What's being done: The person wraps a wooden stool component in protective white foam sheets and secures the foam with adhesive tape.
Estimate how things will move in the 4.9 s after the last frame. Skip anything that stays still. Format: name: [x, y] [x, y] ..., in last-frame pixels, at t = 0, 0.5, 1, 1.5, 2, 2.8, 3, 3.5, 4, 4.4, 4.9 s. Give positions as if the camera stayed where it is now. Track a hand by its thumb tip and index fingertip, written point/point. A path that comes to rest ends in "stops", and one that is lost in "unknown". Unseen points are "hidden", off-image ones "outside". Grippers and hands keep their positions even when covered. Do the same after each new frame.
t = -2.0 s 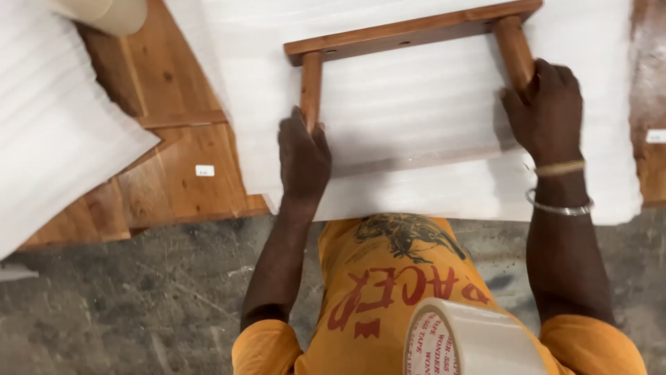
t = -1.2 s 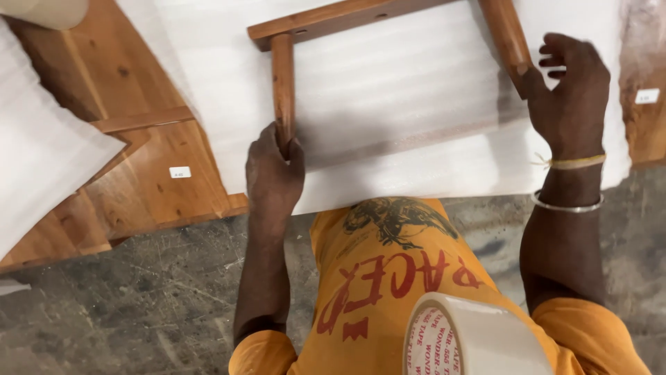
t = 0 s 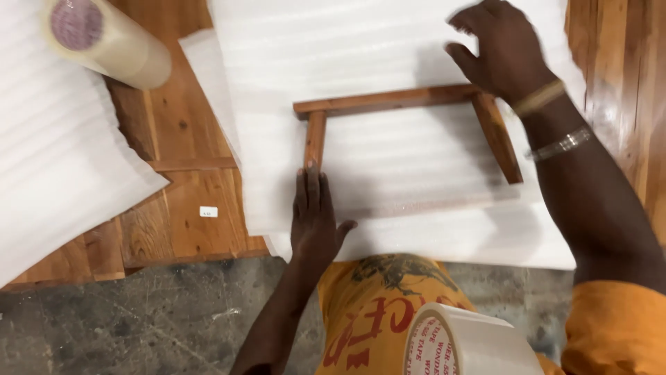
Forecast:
wooden stool leg frame: [395, 100] [392, 107] [402, 105] [397, 93] [385, 87] hidden hidden hidden hidden hidden hidden
white foam wrapping sheet: [385, 63] [384, 66] [382, 70] [403, 144] [399, 146] [402, 143] [406, 144] [411, 140] [409, 147] [410, 143] [403, 146]
clear adhesive tape roll: [468, 344] [468, 344] [468, 344] [468, 344] [468, 344] [468, 344] [468, 344] outside [446, 327] [421, 231] [416, 229]
left hand: [357, 225]/[319, 175] [350, 224]/[314, 175] [354, 219]/[319, 168] [358, 211]/[324, 174] [353, 245]/[326, 213] [394, 196]/[393, 178] [392, 193]/[393, 181] [394, 193]/[396, 170] [395, 194]/[396, 169] [401, 194]/[397, 159] [397, 188]/[408, 167]

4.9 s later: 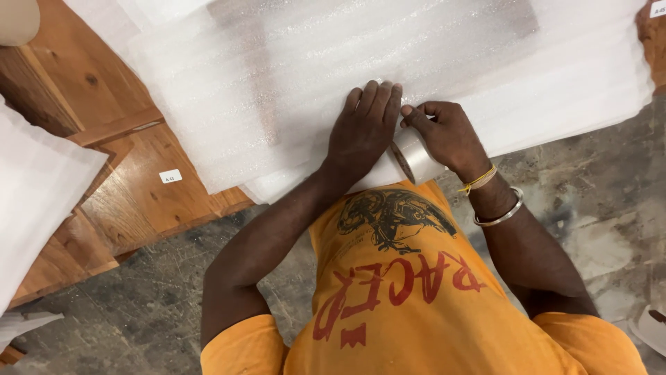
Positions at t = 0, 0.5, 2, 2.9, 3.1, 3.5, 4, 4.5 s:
white foam wrapping sheet: [385, 57] [388, 56] [416, 46] [402, 33] [404, 26] outside outside outside
clear adhesive tape roll: [418, 155] [417, 158] [419, 153] [412, 127] [414, 126] [418, 101] [376, 4] outside
left hand: [386, 114]/[394, 85] [381, 116]/[385, 102] [384, 112]/[405, 82] [403, 100]/[401, 46] [390, 85]/[403, 46] [380, 45]/outside outside outside
right hand: [403, 109]/[407, 128] [402, 122]/[404, 133] [409, 128]/[424, 138] [403, 103]/[410, 104] [402, 101]/[411, 115] [409, 66]/[419, 89] outside outside

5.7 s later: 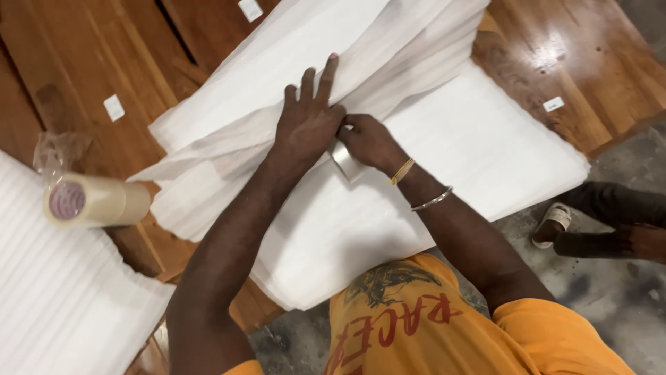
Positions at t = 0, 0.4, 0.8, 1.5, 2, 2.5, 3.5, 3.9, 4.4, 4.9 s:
white foam wrapping sheet: [349, 94] [343, 89] [336, 86] [344, 123] [358, 165] [359, 168] [357, 189] [362, 202] [371, 185] [349, 186]
clear adhesive tape roll: [348, 157] [352, 153] [353, 153] [362, 362] [448, 337] [499, 323] stops
left hand: [335, 120]/[327, 119] [335, 116]/[327, 115] [333, 126]/[324, 115] [341, 141]/[383, 118] [377, 196]/[391, 175] [382, 227]/[367, 212] [307, 254]/[307, 264] [305, 246]/[302, 236] [290, 241]/[279, 249] [293, 238]/[279, 232]
right hand: [338, 128]/[339, 125] [341, 124]/[342, 133] [338, 119]/[335, 134] outside/[325, 347] unknown

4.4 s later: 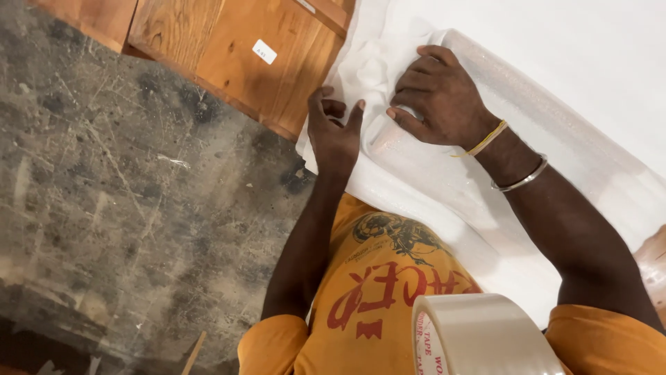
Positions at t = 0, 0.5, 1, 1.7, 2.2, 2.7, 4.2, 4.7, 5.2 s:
white foam wrapping sheet: [505, 156] [522, 143] [514, 144] [488, 156] [497, 178] [506, 161] [540, 205] [520, 199] [518, 201]
clear adhesive tape roll: [481, 337] [481, 337] [509, 298] [461, 125] [450, 141] [605, 232] [567, 233] stops
left hand: [363, 103]/[343, 96] [397, 111]/[395, 89] [395, 130]/[406, 103] [403, 136]/[396, 97] [408, 153]/[393, 88] [391, 122]/[377, 79] [646, 203]/outside [598, 202]/[609, 202] [598, 215]/[613, 210]
right hand: [391, 112]/[398, 106] [402, 109]/[407, 92] [493, 271]/[482, 260] [413, 92]/[436, 101] [417, 111]/[440, 110] [580, 227]/[569, 219] [616, 252]/[627, 243] [606, 227]/[603, 220] [561, 262]/[560, 274]

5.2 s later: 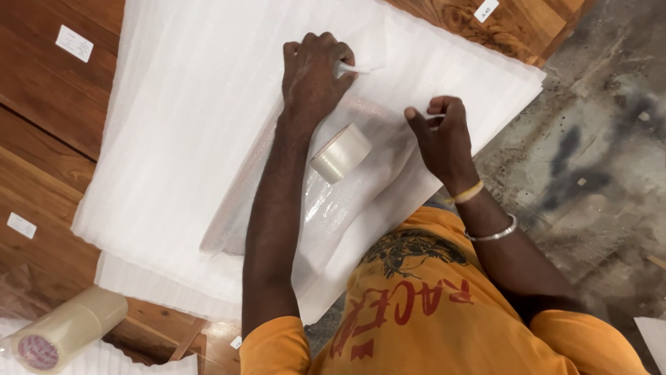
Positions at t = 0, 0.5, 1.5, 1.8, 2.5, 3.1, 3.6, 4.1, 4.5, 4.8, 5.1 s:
white foam wrapping sheet: [323, 177] [313, 186] [318, 185] [318, 182] [311, 194] [314, 196] [309, 196] [310, 198] [315, 197] [323, 213] [341, 186]
clear adhesive tape roll: [341, 153] [341, 153] [341, 153] [341, 153] [341, 153] [365, 152] [403, 74] [419, 86] [381, 94] [363, 97] [359, 108]
left hand: [355, 79]/[350, 66] [355, 75]/[351, 77] [372, 98]/[369, 95] [373, 113]/[369, 102] [366, 116]/[361, 95] [350, 130]/[366, 109] [349, 135]/[359, 118] [364, 138]/[351, 122] [350, 124]/[353, 119] [365, 128]/[353, 93] [349, 159]/[342, 115]
right hand: [408, 115]/[432, 104] [357, 114]/[367, 96] [393, 105]/[385, 102] [384, 99]/[392, 68] [378, 117]/[370, 98] [378, 140]/[351, 120] [418, 78]/[387, 52] [422, 113]/[401, 72] [385, 88]/[410, 57] [374, 111]/[389, 89] [358, 109]/[367, 76]

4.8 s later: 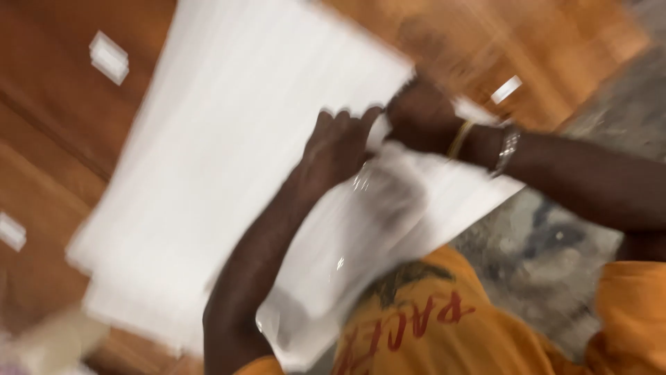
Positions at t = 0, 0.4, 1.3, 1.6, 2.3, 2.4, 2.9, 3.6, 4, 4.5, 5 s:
white foam wrapping sheet: [333, 234] [347, 209] [299, 274] [347, 274] [237, 271] [233, 281] [249, 255] [278, 236] [273, 242] [261, 239] [236, 251]
clear adhesive tape roll: [381, 130] [379, 137] [373, 158] [424, 31] [193, 214] [177, 251] [190, 372] [219, 325] [298, 170] [331, 143] hidden
left hand: [382, 158]/[374, 125] [362, 186]/[358, 144] [298, 269]/[307, 167] [277, 275]/[298, 177] [202, 283]/[119, 271] [199, 290]/[92, 303] [152, 368]/[178, 330] [204, 318]/[226, 298] [194, 321]/[211, 313] [180, 322]/[192, 313] [289, 146]/[292, 140]
right hand: [390, 144]/[406, 125] [375, 141]/[387, 111] [344, 161]/[341, 157] [351, 152]/[341, 147] [153, 227]/[138, 208] [91, 282]/[97, 254] outside [184, 369]/[199, 326] [279, 207]/[298, 182] [311, 172]/[326, 151] [319, 149]/[328, 138]

